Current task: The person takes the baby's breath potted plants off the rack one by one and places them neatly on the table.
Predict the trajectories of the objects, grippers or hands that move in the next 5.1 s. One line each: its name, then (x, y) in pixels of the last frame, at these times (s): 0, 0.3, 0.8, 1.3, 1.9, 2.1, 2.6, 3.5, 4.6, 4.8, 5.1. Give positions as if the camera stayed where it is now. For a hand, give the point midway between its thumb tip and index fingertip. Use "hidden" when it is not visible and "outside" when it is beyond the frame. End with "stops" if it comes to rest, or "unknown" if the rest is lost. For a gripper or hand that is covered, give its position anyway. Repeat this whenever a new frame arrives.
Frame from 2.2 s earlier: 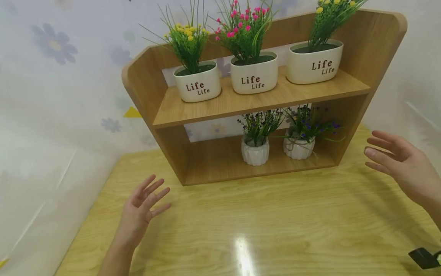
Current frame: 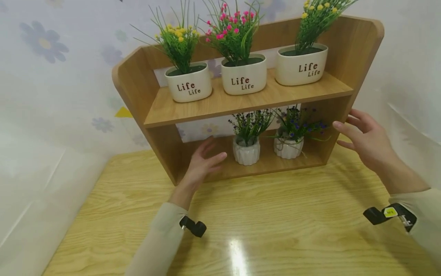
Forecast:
left hand: (221, 145) (231, 140) (241, 139) (245, 140) (245, 141) (245, 141) (244, 142) (224, 144) (179, 91) (173, 79) (174, 75)

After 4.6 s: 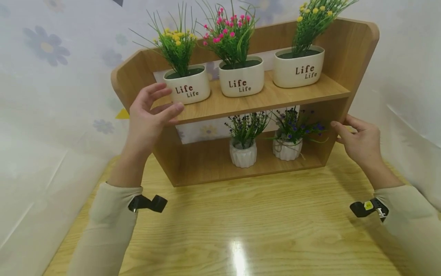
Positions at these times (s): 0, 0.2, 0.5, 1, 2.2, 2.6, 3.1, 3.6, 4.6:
white oval Life pot with yellow flowers: (187, 81) (187, 81) (187, 81) (186, 81) (189, 79) (189, 82) (188, 97) (188, 131) (155, 195)
left hand: (176, 94) (170, 82) (172, 78) (177, 79) (181, 75) (180, 79) (178, 97) (181, 136) (149, 201)

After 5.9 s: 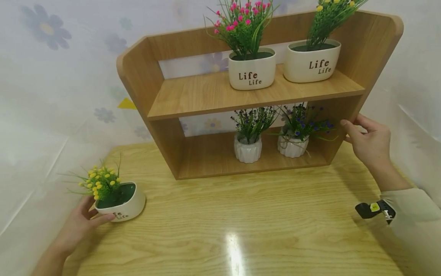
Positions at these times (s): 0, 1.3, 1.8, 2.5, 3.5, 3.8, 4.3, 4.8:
left hand: (110, 200) (98, 214) (121, 227) (170, 193) (216, 122) (223, 95) (229, 61) (236, 56)

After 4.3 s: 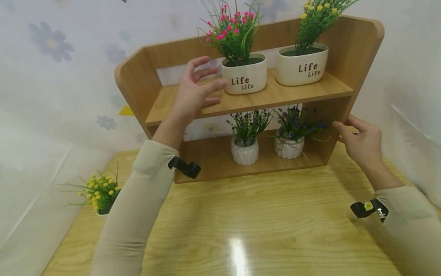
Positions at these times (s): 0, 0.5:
left hand: (220, 68) (228, 62)

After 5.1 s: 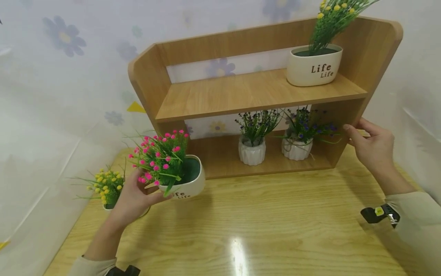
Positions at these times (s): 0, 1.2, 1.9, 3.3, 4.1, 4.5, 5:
white oval Life pot with pink flowers: (181, 174) (179, 195) (175, 196) (171, 198) stops
left hand: (167, 177) (167, 196) (160, 197) (206, 222) (257, 160) (280, 117) (301, 63)

